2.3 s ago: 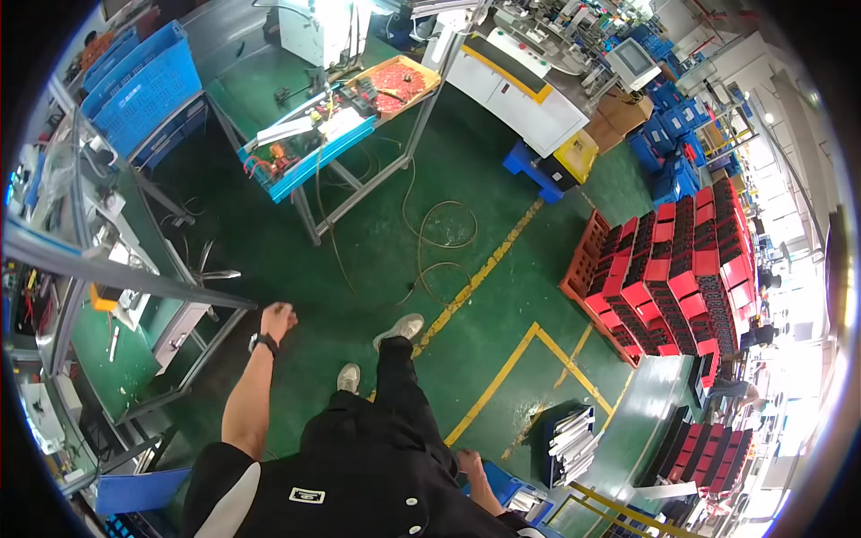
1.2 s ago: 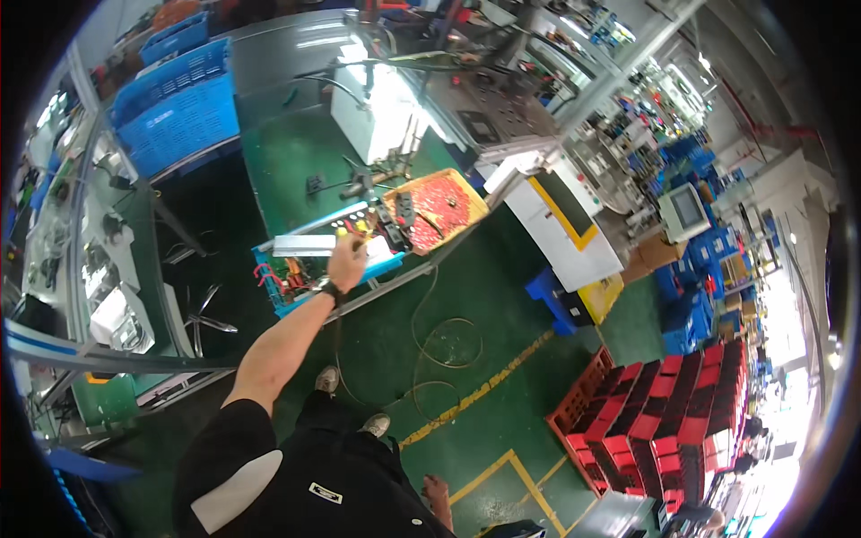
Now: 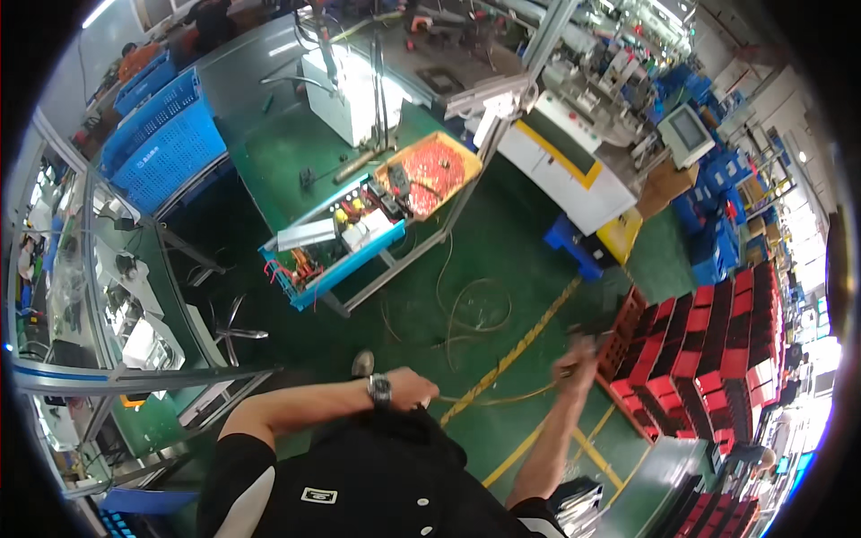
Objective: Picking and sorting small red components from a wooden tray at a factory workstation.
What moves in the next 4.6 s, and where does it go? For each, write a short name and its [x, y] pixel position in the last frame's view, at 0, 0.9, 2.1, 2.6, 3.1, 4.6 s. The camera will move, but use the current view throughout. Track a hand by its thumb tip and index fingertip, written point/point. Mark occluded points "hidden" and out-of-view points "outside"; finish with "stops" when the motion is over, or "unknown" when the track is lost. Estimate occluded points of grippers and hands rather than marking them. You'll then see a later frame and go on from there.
yellowish air hose with blow gun: [471, 401] [466, 405] [573, 252] [532, 205] [512, 255] [577, 136]
left hand: [421, 404]/[428, 396] [445, 326]/[434, 330] [503, 236]/[493, 234] [517, 192]/[523, 189] [493, 183]/[489, 187] [488, 319]/[482, 317]

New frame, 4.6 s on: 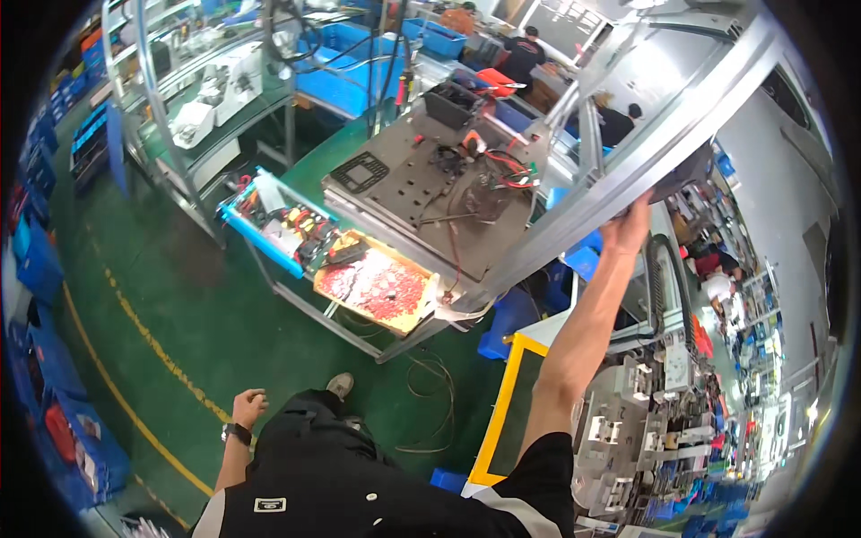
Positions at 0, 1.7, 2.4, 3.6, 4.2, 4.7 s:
cardboard tray of red components: [377, 282] [377, 282] [377, 282] [377, 282] [364, 278] [361, 292]
black-handled cutting pliers: [344, 276] [344, 276] [344, 276] [344, 276] [374, 293] [384, 331]
yellowish air hose with blow gun: [433, 390] [395, 350] stops
left hand: [259, 392]/[263, 388] [301, 284]/[302, 281] [349, 267]/[345, 262] [314, 288]/[314, 283] [329, 302]/[333, 300] [328, 308]/[332, 306]
right hand: [652, 190]/[636, 168] [444, 375]/[439, 379] [357, 318]/[354, 323] [357, 287]/[366, 292] [379, 313]/[380, 313] [382, 349]/[383, 351]

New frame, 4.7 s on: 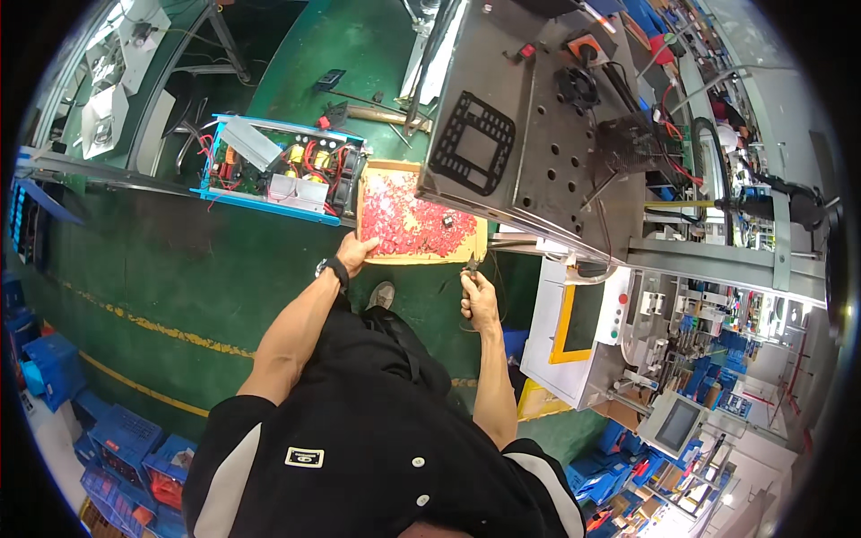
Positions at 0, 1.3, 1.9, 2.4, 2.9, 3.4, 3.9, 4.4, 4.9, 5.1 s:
cardboard tray of red components: [420, 217] [374, 271] [363, 272] [326, 283] [277, 268] [288, 259] [292, 260] [281, 247] [323, 272] [338, 282]
black-handled cutting pliers: [472, 270] [437, 257] [485, 249] [497, 263] [611, 281] [604, 198] [624, 264] [428, 272] [412, 271] hidden
small black switch with wire: [448, 221] [412, 268] [465, 266] [475, 267] [581, 273] [605, 178] [587, 188] stops
left hand: [379, 239]/[381, 232] [334, 322]/[329, 311] [322, 329]/[320, 316] [296, 344]/[292, 331] [267, 337]/[255, 319] [274, 325]/[263, 308] [280, 326]/[268, 309] [256, 322]/[262, 312] [261, 323]/[268, 329] [275, 320]/[278, 328]
right hand: [465, 278]/[464, 278] [404, 279]/[417, 266] [475, 261]/[456, 264] [474, 270]/[470, 265] [563, 282]/[597, 256] [591, 191]/[605, 197] [613, 246]/[619, 240] [412, 296]/[409, 280] [411, 288]/[401, 292] [420, 309]/[409, 304]

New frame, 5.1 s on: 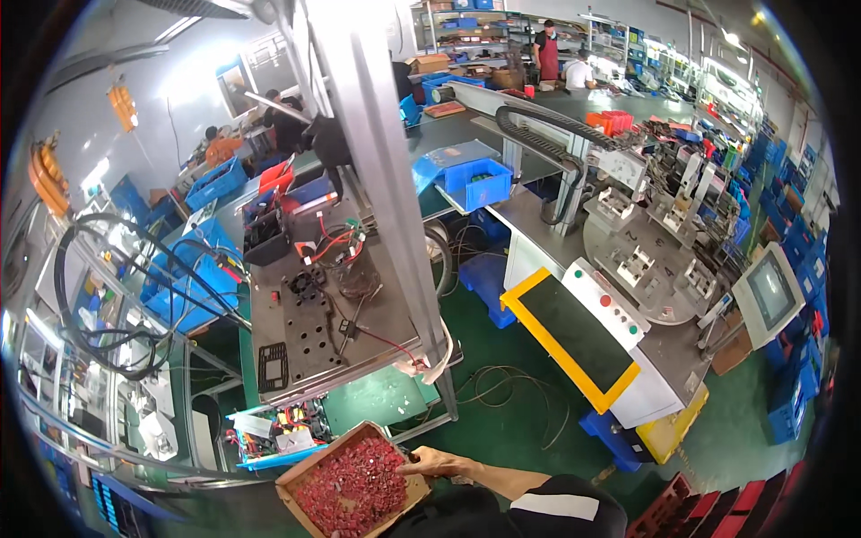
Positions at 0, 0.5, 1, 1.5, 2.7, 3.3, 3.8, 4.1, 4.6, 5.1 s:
cardboard tray of red components: [352, 486] [372, 476] [342, 514] outside outside [135, 508] [118, 465] [118, 451] [124, 427] [142, 399]
black-handled cutting pliers: hidden hidden hidden hidden [150, 516] [138, 465] [149, 444] [144, 448] stops
left hand: [334, 531]/[343, 537] [336, 521]/[333, 514] outside outside outside [131, 529]/[132, 527] [109, 479]/[110, 476] [107, 460]/[109, 457] [112, 430]/[115, 426] [132, 392]/[137, 387]
right hand: [398, 471]/[405, 473] [432, 459]/[432, 456] [395, 484]/[397, 472] outside/[293, 535] [162, 518]/[165, 514] [149, 468]/[153, 466] [160, 451]/[165, 446] [156, 457]/[157, 450] stops

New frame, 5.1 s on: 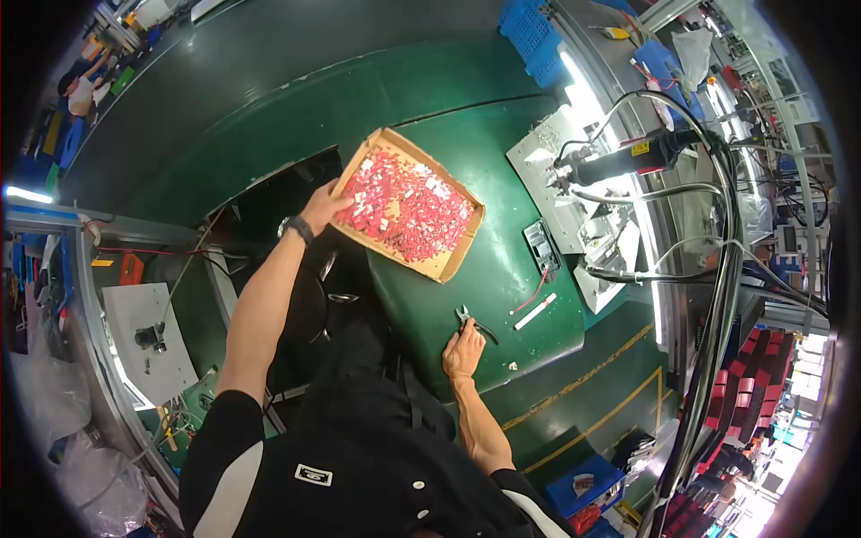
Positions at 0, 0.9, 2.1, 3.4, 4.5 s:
left hand: [353, 200]/[355, 183] [361, 196]/[363, 182] [365, 184]/[367, 178] [360, 180]/[373, 166] [367, 201]/[380, 184]
right hand: [456, 334]/[473, 317] [456, 343]/[473, 325] [433, 219]/[441, 213] [457, 213]/[473, 212] [407, 213]/[425, 204]

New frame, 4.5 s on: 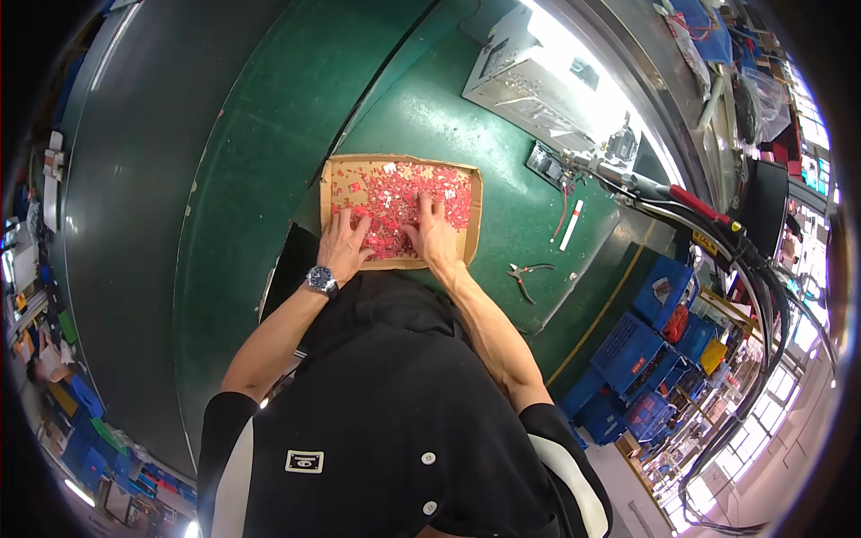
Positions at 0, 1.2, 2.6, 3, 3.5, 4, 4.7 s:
small red circuit board piece: hidden hidden [383, 222] [389, 221] [386, 220] [379, 211] [378, 200]
left hand: [367, 242]/[365, 220] [346, 232]/[352, 216] [330, 208]/[341, 200] [370, 198]/[393, 207] [369, 195]/[398, 198] [377, 213]/[389, 201] [383, 213]/[379, 187]
right hand: [408, 220]/[418, 200] [381, 245]/[388, 217] [378, 227]/[381, 225] [396, 227]/[391, 216] [417, 219]/[417, 208] [493, 254]/[513, 240] [513, 280]/[537, 265]

